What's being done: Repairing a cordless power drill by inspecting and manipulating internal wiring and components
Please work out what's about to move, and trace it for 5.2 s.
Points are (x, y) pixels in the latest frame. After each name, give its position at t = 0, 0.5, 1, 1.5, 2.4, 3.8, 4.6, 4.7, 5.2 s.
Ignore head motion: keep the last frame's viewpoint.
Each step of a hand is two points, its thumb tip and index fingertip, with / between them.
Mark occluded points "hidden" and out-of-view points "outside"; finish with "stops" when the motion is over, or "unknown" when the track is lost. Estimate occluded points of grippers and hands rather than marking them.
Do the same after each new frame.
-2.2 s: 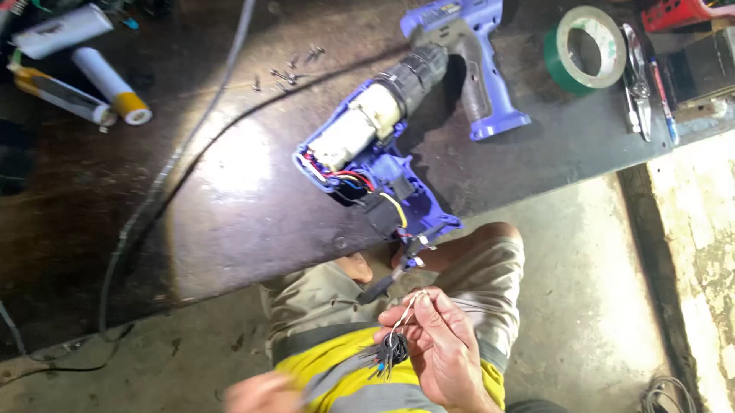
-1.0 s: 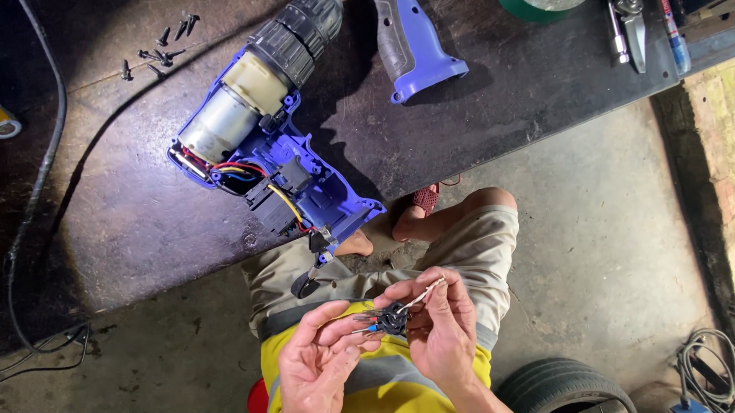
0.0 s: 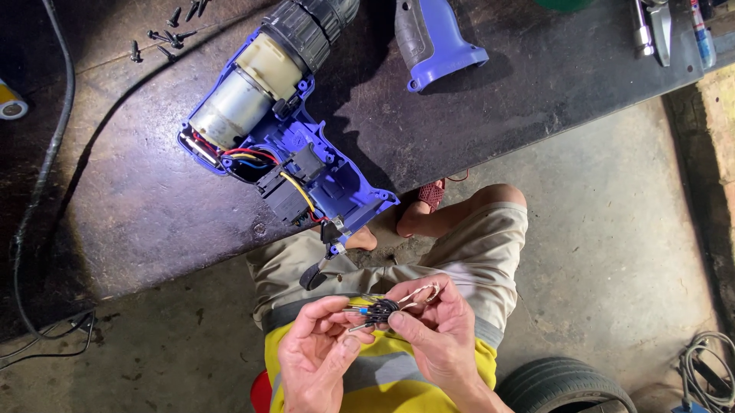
bunch of small metal pins on a white wire loop: (382, 311) (384, 302) (379, 298) (370, 314) (311, 231) hidden hidden hidden hidden
black drill trigger switch with wires: (291, 189) (291, 189) (291, 189) (291, 189) (291, 189) (274, 190) (273, 181) stops
left hand: (353, 341)/(345, 303) (361, 317)/(349, 293) (362, 307)/(354, 308) (351, 313)/(339, 302) (278, 226)/(252, 222) (245, 192)/(249, 177) (261, 197)/(246, 192) (255, 194)/(242, 191) (243, 196)/(239, 182)
right hand: (395, 318)/(417, 303) (400, 303)/(415, 298) (382, 312)/(403, 278) (367, 334)/(373, 299) (330, 218)/(326, 207) (241, 173)/(250, 184) (213, 168)/(232, 188) (224, 171)/(239, 188) (232, 178)/(236, 198)

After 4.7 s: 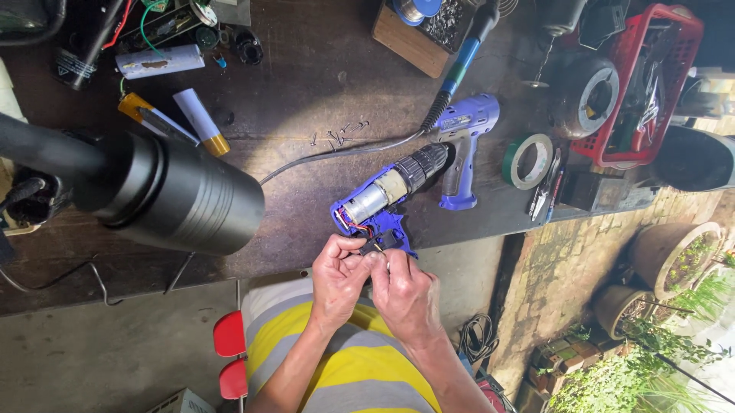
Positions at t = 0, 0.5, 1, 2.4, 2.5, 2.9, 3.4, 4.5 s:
left hand: (374, 257)/(363, 250) (370, 259)/(366, 248) (369, 257)/(365, 246) (371, 259)/(366, 243) (369, 258)/(365, 243) (375, 266)/(370, 238) stops
right hand: (381, 256)/(387, 267) (379, 257)/(379, 267) (375, 256)/(378, 261) (380, 255)/(381, 251) (378, 255)/(387, 244) (377, 260)/(379, 256) (381, 261)/(382, 258) (385, 251)/(381, 244)

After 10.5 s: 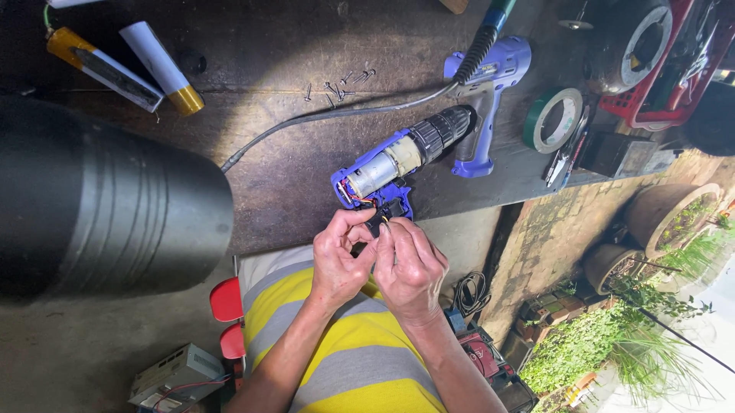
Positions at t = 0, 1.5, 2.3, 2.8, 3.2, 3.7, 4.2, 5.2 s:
bunch of small metal pins on a white wire loop: hidden hidden (399, 238) (395, 238) (413, 233) (434, 227) (439, 190) (437, 183)
right hand: (386, 224)/(386, 225) (388, 223)/(391, 222) (389, 226)/(385, 226) (388, 233)/(390, 225) (391, 228)/(391, 235) (466, 196)/(459, 196) (464, 171)/(484, 160) (401, 226)/(396, 226)

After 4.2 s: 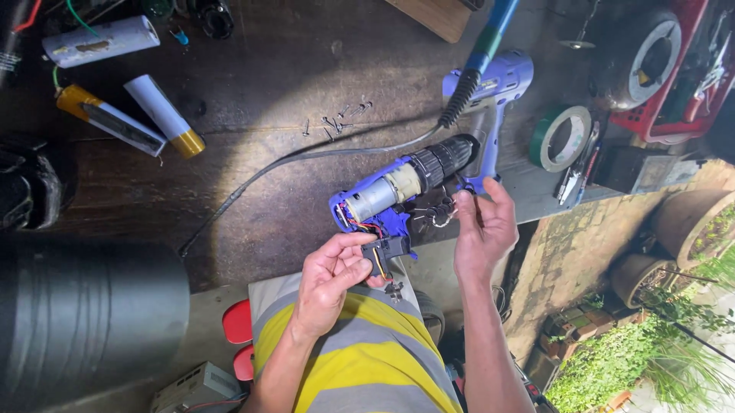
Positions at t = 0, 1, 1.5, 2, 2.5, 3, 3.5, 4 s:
right hand: (463, 193)/(483, 181) (398, 253)/(393, 252) (398, 253)/(394, 251) (396, 244)/(393, 247) (396, 245)/(391, 247) (391, 245)/(389, 249) stops

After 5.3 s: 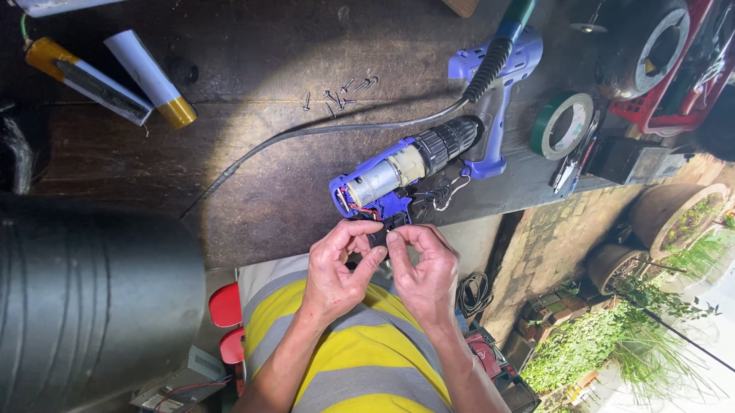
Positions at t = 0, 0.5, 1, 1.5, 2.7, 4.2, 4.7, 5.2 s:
black drill trigger switch with wires: (384, 233) (385, 233) (388, 230) (393, 235) (390, 233) (396, 239) (391, 224) (400, 225)
left hand: (383, 249)/(379, 229) (383, 249)/(380, 229) (382, 248)/(379, 228) (371, 248)/(376, 225) (363, 232)/(371, 231) (385, 260)/(379, 221) (382, 239)/(377, 214) (396, 242)/(383, 223)
right hand: (394, 233)/(393, 239) (398, 233)/(395, 239) (394, 234)/(394, 240) (393, 253)/(416, 230) (372, 246)/(380, 243) (431, 257)/(416, 238) (412, 239)/(421, 216) (410, 232)/(411, 232)

